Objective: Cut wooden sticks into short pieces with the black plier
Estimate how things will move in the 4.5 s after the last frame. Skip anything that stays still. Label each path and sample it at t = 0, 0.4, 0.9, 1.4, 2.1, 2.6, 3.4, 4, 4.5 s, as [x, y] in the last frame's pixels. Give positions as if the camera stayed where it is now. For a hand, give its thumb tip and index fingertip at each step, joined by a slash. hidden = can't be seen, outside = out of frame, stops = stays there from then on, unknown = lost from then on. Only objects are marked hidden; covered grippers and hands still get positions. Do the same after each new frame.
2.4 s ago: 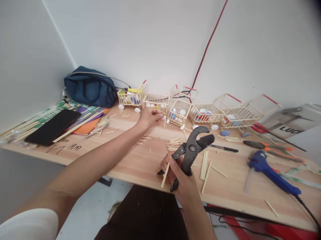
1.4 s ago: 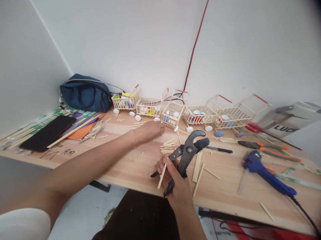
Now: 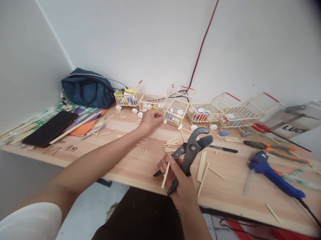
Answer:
black plier: [191, 150] [191, 149] [191, 150] [192, 150] [155, 120] [149, 119] [152, 120] [148, 124] [130, 142]
wooden stick: [166, 173] [166, 173] [166, 175] [166, 173] [136, 147] [135, 141] [134, 142] [129, 135] hidden
short wooden stick piece: [164, 115] [165, 116] [166, 117] [161, 119] [126, 140] [132, 142] [132, 140] [127, 136] hidden
left hand: [163, 119]/[163, 119] [166, 119]/[166, 119] [166, 119]/[167, 119] [162, 124]/[159, 122] [129, 148]/[129, 147] [136, 142]/[134, 145] [134, 142]/[130, 147] [128, 140]/[124, 143] [125, 135]/[122, 137]
right hand: [171, 157]/[168, 163] [170, 158]/[167, 163] [171, 158]/[167, 162] [170, 158]/[167, 161] [138, 135]/[140, 138] [137, 130]/[141, 135] [137, 132]/[138, 134] [134, 135]/[134, 135] [134, 147]/[128, 141]

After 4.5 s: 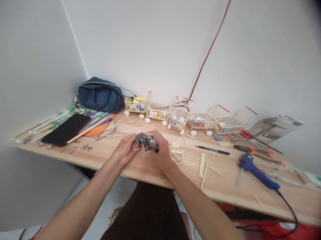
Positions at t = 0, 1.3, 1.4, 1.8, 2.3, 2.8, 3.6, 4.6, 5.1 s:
black plier: [146, 141] [167, 125] [166, 125] [163, 125] [162, 126] stops
short wooden stick piece: hidden [127, 127] [136, 129] [147, 144] [147, 144] [148, 144] [147, 144] [147, 147] [147, 148]
left hand: [140, 136]/[137, 138] [128, 130]/[131, 132] [137, 133]/[136, 136] [150, 145]/[150, 150] [151, 146]/[150, 151] [152, 147]/[152, 151] [152, 148]/[151, 153] [147, 151]/[148, 155] [144, 143]/[148, 150]
right hand: [150, 146]/[145, 141] [154, 133]/[154, 137] [153, 133]/[153, 137] [151, 135]/[152, 139] [151, 136]/[151, 138] [151, 135]/[153, 140] [149, 139]/[150, 144] stops

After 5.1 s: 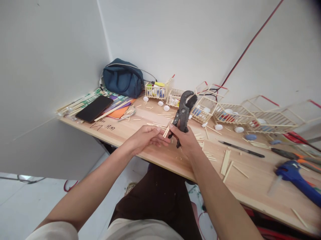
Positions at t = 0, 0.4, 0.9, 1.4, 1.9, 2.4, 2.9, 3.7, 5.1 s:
black plier: [183, 113] [181, 113] [178, 116] [174, 133] [175, 135] [175, 136] [173, 135] [169, 132] [186, 123]
wooden stick: [167, 131] [167, 130] [159, 121] [162, 124] [165, 127] [165, 129] [165, 130] [163, 128] [169, 137]
short wooden stick piece: [166, 133] [166, 131] [157, 123] [159, 127] [162, 129] hidden hidden hidden [168, 137]
left hand: [164, 128]/[167, 136] [173, 132]/[170, 138] [158, 128]/[158, 138] [156, 131]/[151, 141] [157, 133]/[152, 138] [147, 138]/[152, 142] [148, 138]/[153, 142] [150, 133]/[152, 137] [174, 142]/[169, 150]
right hand: [170, 125]/[170, 130] [168, 125]/[170, 131] [173, 124]/[169, 130] [181, 138]/[168, 146] [183, 142]/[172, 153] [178, 145]/[176, 157] [177, 148]/[174, 156] [171, 140]/[175, 158] [173, 134]/[174, 142]

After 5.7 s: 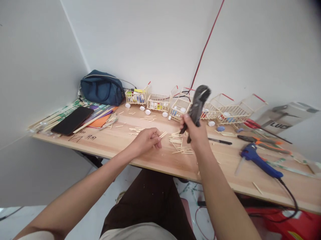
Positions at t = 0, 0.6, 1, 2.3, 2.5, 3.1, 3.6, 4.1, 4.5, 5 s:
black plier: [196, 109] [219, 111] [215, 111] [184, 111] [180, 112] [179, 113] [177, 113] [176, 115] [179, 114] [179, 113]
wooden stick: [164, 135] [177, 137] hidden hidden hidden hidden hidden hidden hidden hidden
short wooden stick piece: [162, 135] [169, 129] [173, 126] [158, 123] [164, 127] [164, 131] stops
wooden stick: hidden hidden hidden [163, 121] [167, 126] [166, 130] [167, 130] [166, 129] stops
left hand: [162, 140]/[161, 141] [173, 135]/[174, 137] [168, 128]/[168, 129] [160, 129]/[155, 127] [168, 133]/[162, 130] [167, 131]/[170, 134] [171, 134]/[170, 137] [171, 134]/[169, 137] [168, 139]/[167, 139] [169, 136]/[167, 141]
right hand: [184, 114]/[181, 119] [207, 109]/[201, 113] [204, 109]/[199, 113] [175, 119]/[172, 119] [169, 123]/[169, 126] [169, 123]/[171, 129] [167, 123]/[170, 130] [165, 127]/[168, 128] stops

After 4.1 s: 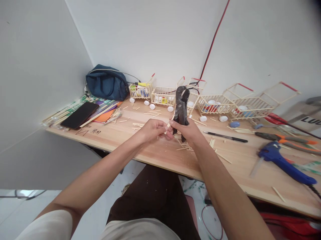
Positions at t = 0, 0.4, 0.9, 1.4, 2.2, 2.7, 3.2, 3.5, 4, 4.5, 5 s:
black plier: [181, 108] [185, 107] [185, 106] [188, 104] [189, 105] [188, 107] [187, 106] [186, 107] [186, 106] [182, 107] [170, 110]
short wooden stick piece: [168, 126] [168, 127] [168, 127] [169, 123] [171, 124] [170, 125] [170, 125] [170, 126] [170, 124] [167, 124] [148, 116]
wooden stick: [170, 123] [171, 124] [171, 122] [172, 119] [174, 120] [173, 122] [173, 121] [173, 122] [172, 121] [170, 121] [150, 113]
left hand: [174, 129]/[172, 133] [171, 135]/[170, 135] [171, 131]/[170, 136] [173, 130]/[171, 135] [173, 131]/[173, 135] [170, 131]/[173, 133] [170, 130]/[173, 137] [170, 131]/[172, 135] [173, 128]/[173, 132] [173, 127]/[170, 134] [148, 122]/[148, 130]
right hand: [168, 121]/[172, 123] [171, 120]/[173, 120] [170, 120]/[172, 121] [173, 117]/[174, 118] [174, 118]/[177, 120] [173, 119]/[176, 122] [173, 119]/[175, 121] [172, 120]/[174, 122] [172, 120]/[175, 122] [168, 121]/[172, 124] [168, 118]/[166, 126]

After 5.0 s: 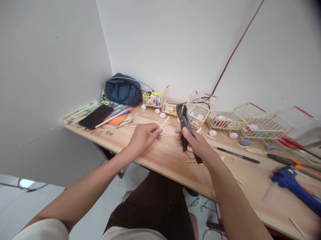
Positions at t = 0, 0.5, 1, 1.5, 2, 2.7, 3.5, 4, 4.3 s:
black plier: [184, 122] [167, 137] [162, 135] [159, 136] [156, 137] [148, 136] [147, 135] [146, 134] [145, 133]
short wooden stick piece: [162, 125] [152, 126] hidden hidden hidden hidden hidden hidden hidden
wooden stick: [165, 122] [155, 124] [154, 130] [152, 131] [151, 132] [145, 136] [143, 135] stops
left hand: [162, 130]/[161, 138] [150, 131]/[147, 137] [143, 135]/[144, 139] [139, 141]/[143, 142] [137, 142]/[141, 143] [136, 139]/[138, 142] [133, 138]/[135, 140] stops
right hand: [182, 129]/[177, 137] [168, 140]/[166, 152] [162, 141]/[162, 150] [159, 144]/[162, 154] [156, 144]/[162, 156] [149, 140]/[158, 156] [147, 140]/[157, 153] stops

